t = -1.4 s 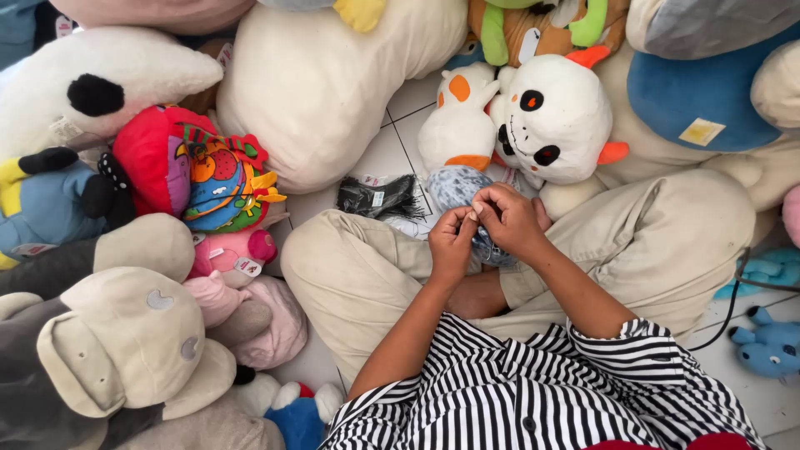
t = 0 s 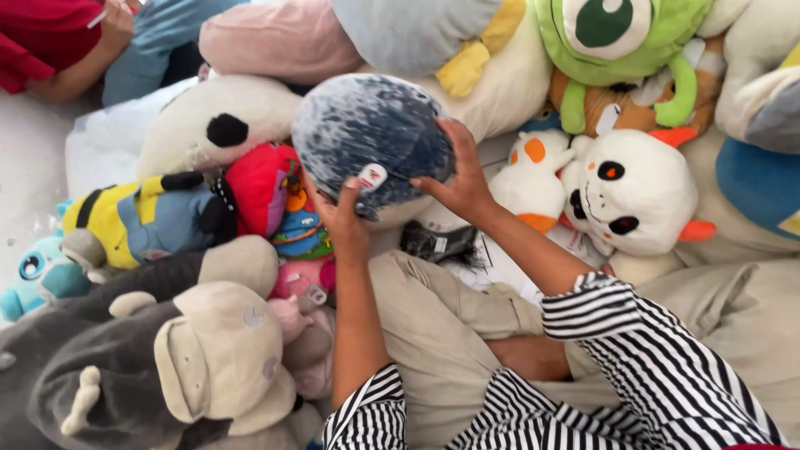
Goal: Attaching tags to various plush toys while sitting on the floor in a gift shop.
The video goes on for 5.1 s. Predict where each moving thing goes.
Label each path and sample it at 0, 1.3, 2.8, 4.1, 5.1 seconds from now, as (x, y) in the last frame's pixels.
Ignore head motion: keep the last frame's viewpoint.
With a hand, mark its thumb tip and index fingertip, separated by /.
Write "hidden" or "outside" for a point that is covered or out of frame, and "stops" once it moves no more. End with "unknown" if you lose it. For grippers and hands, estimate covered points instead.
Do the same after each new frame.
bag of black tag fasteners: (439, 241) (439, 241) (445, 246) (457, 249) (456, 248)
left hand: (357, 178)/(307, 155) (524, 253)/(522, 221) (481, 258)/(480, 258) (496, 270)/(491, 262) (490, 259)/(487, 257)
right hand: (412, 180)/(441, 120) (554, 249)/(547, 246) (550, 271)/(546, 269) (510, 258)/(506, 254) (517, 256)/(515, 255)

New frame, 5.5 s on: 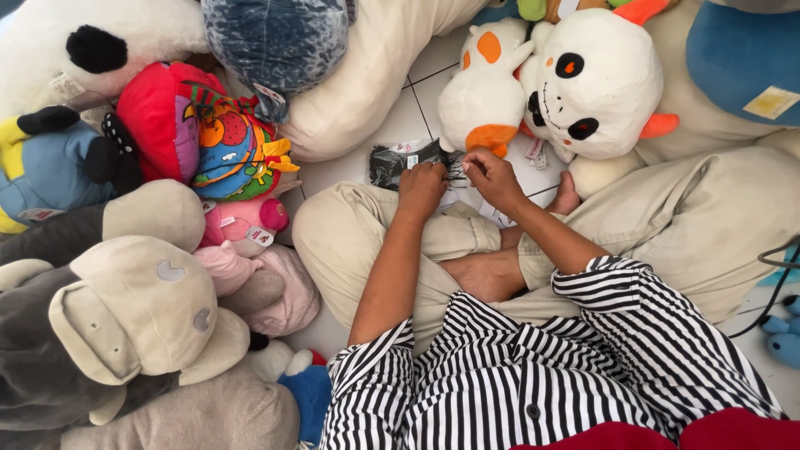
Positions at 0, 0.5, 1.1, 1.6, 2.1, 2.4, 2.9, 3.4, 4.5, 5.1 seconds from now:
black string tag fastener: hidden hidden hidden hidden hidden (489, 153) (473, 168) (484, 157) (494, 149) (504, 140)
right hand: (465, 164)/(463, 164) (492, 145)/(488, 145) (504, 133)/(502, 132) (480, 155)/(475, 154) (478, 158)/(473, 157) (493, 145)/(486, 144) (471, 163)/(467, 162) (486, 150)/(482, 149) (495, 145)/(491, 143) (502, 138)/(498, 136)

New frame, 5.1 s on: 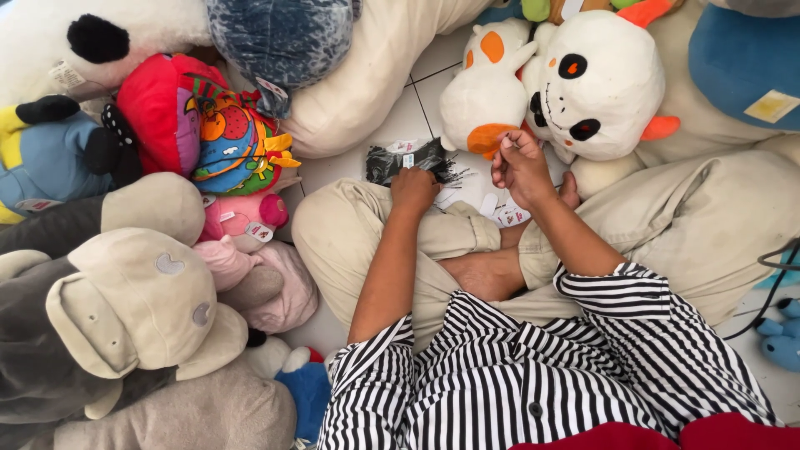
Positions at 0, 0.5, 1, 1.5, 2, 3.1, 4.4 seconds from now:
black string tag fastener: (506, 141) (502, 159) (502, 169) (496, 163) (499, 159) (489, 159) (480, 171)
left hand: (438, 185)/(434, 184) (459, 181)/(463, 171) (485, 205)/(475, 199) (477, 181)/(466, 158) (471, 165)/(476, 154) (475, 162)/(473, 161) (478, 171)/(475, 172)
right hand: (504, 140)/(501, 137) (500, 167)/(495, 164) (504, 176)/(500, 177) (497, 166)/(493, 167) (501, 155)/(499, 157) (492, 161)/(490, 162) (485, 170)/(489, 174)

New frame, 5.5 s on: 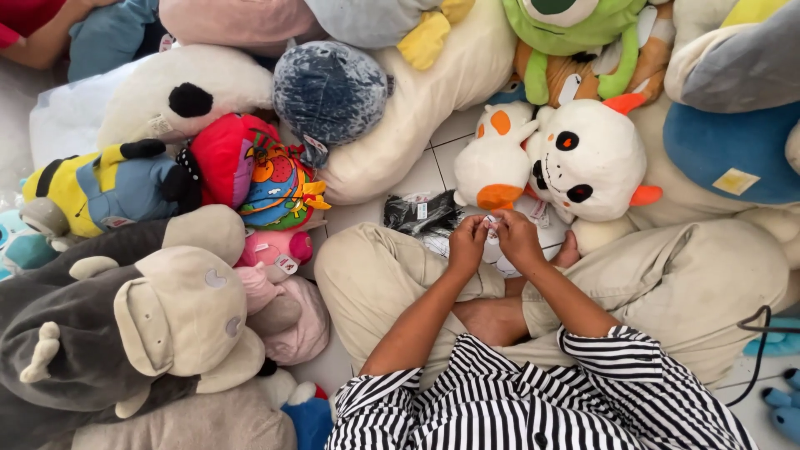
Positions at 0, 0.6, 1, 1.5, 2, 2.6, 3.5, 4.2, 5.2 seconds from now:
black string tag fastener: (490, 219) (490, 222) (490, 227) (489, 227) (492, 232) (489, 237) (491, 231) (500, 226) (515, 211)
small white paper tag: (490, 226) (491, 229) (491, 235) (491, 235) (493, 240) (492, 245) (493, 240) hidden hidden
left hand: (488, 223)/(488, 220) (483, 217)/(488, 220) (484, 226)/(485, 230) (485, 226)/(485, 230) (485, 233)/(487, 235) (485, 242)/(487, 241) (484, 233)/(487, 236) (471, 217)/(476, 220) (523, 155)/(515, 125)
right hand: (495, 223)/(493, 214) (495, 225)/(493, 220) (495, 228)/(492, 224) (495, 233)/(491, 228) (495, 235)/(491, 231) (494, 241)/(492, 239) (496, 236)/(495, 234) (503, 224)/(503, 231) (516, 210)/(514, 212)

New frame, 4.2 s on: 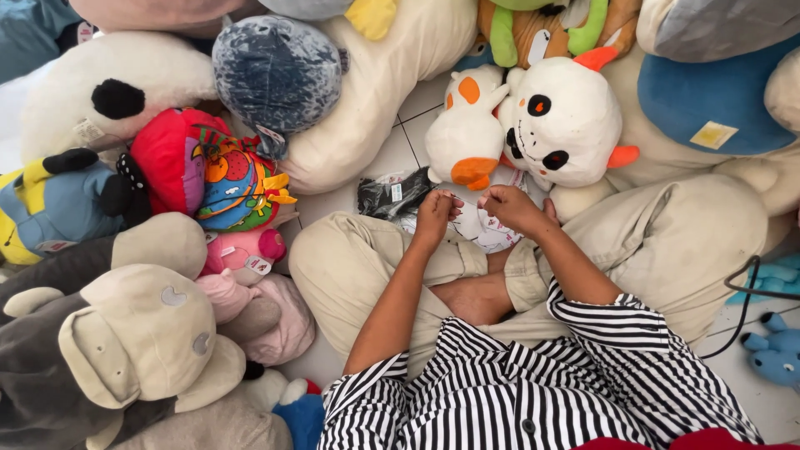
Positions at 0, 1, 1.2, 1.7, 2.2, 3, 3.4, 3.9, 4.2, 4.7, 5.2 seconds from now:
white and orange hamster plush: (466, 132) (461, 130) (460, 136) (450, 154) (466, 204) (473, 208) stops
black string tag fastener: (479, 202) (493, 184) (490, 179) (500, 159) (500, 176) (510, 190) (510, 197) (513, 200) (511, 201) stops
left hand: (449, 195)/(454, 198) (496, 124)/(486, 92) (495, 121)/(482, 101) (445, 133)/(446, 125) (477, 188)/(486, 181) (511, 194)/(497, 203) (503, 211)/(500, 201) (501, 209)/(500, 202) stops
right hand: (482, 200)/(482, 207) (494, 183)/(493, 185) (493, 183)/(489, 185) (499, 161)/(493, 151) (516, 179)/(509, 176) (513, 198)/(514, 198) (522, 198)/(519, 195) (532, 198)/(526, 194) (527, 200)/(523, 197) (527, 200)/(522, 197) (518, 203)/(513, 200)

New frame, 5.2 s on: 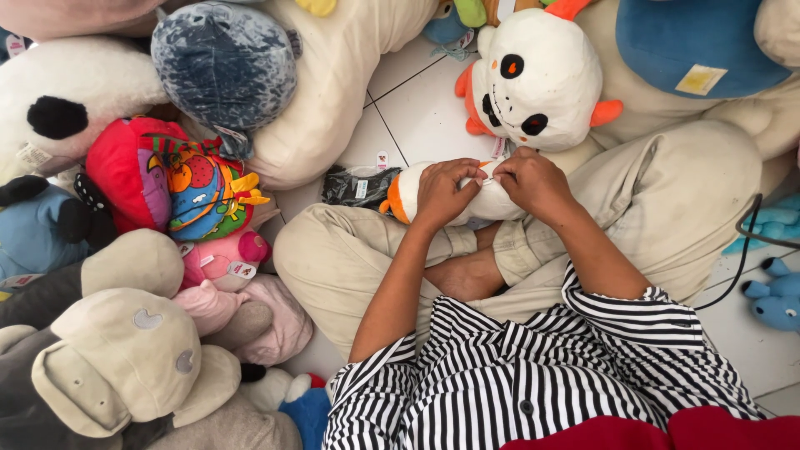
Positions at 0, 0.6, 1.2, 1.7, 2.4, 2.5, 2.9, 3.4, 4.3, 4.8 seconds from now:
black string tag fastener: (489, 176) (482, 178) (481, 179) (485, 166) (491, 158) (494, 154) (483, 162) (481, 166) (475, 170) (475, 171)
small white paper tag: hidden hidden hidden (509, 166) (496, 166) (496, 165) (490, 169) (490, 172) hidden hidden
left hand: (481, 184)/(482, 179) (480, 189)/(479, 182) (475, 181)/(473, 181) (474, 167)/(474, 172) (477, 171)/(482, 159) (478, 173)/(485, 160) (478, 173)/(478, 166) (478, 173)/(477, 168) (474, 175)/(460, 154) (473, 175)/(456, 159)
right hand: (500, 179)/(496, 176) (495, 183)/(488, 182) (491, 183)/(488, 182) (509, 171)/(497, 164) (508, 145)/(504, 144) (510, 140)/(505, 137) (489, 163)/(488, 150) (489, 161)/(482, 153) (483, 165)/(480, 164) (481, 164)/(479, 166)

